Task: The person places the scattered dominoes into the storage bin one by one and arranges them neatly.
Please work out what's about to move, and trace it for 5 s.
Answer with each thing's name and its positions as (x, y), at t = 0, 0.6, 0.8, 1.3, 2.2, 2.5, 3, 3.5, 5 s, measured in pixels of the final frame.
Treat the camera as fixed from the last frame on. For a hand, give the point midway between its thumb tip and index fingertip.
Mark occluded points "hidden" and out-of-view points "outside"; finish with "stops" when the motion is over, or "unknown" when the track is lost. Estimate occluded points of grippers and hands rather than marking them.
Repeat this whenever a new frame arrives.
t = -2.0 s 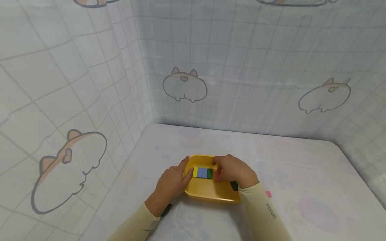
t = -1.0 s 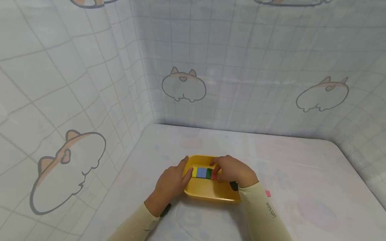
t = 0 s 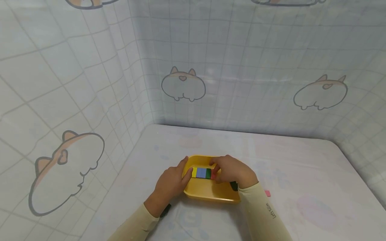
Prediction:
right hand: (207, 175) (211, 172) (215, 170) (233, 168) (263, 173) (263, 177) (262, 181) (261, 186) (259, 186)

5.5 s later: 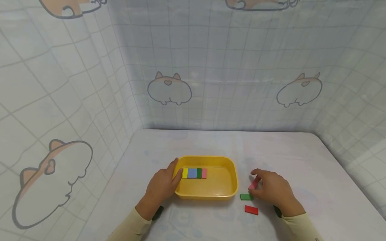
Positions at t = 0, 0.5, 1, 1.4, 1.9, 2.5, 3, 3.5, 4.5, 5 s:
pink domino: (254, 185) (254, 184) (255, 182) (253, 181) (247, 165) (228, 152) (212, 146) (202, 148) (204, 161) (208, 170)
right hand: (246, 185) (247, 184) (247, 185) (245, 183) (239, 167) (223, 150) (207, 148) (197, 148) (198, 164) (201, 170)

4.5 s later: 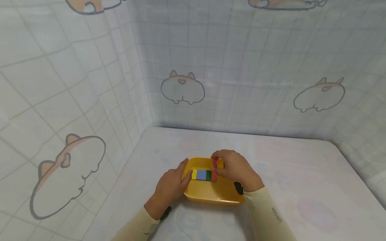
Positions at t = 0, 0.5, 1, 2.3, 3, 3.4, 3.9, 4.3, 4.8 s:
pink domino: (215, 164) (218, 173) stops
right hand: (208, 167) (211, 173) (214, 174) (214, 176) (213, 177) (212, 176) (216, 167) (228, 157) (240, 161)

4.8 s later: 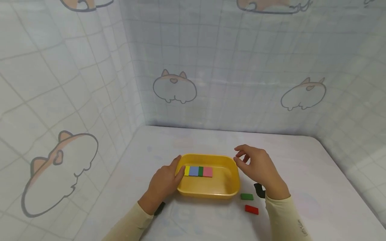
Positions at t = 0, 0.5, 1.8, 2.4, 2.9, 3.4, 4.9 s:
right hand: (231, 156) (241, 168) (239, 183) (237, 189) stops

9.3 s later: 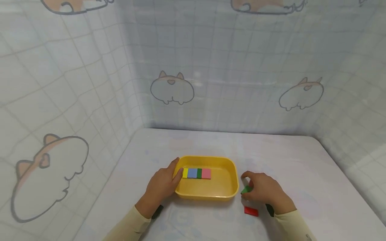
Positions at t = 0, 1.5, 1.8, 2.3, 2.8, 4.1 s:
green domino: (246, 190) (229, 141) (222, 140) (209, 143) (207, 151) (215, 172)
right hand: (238, 190) (225, 141) (217, 141) (204, 145) (200, 154) (208, 171)

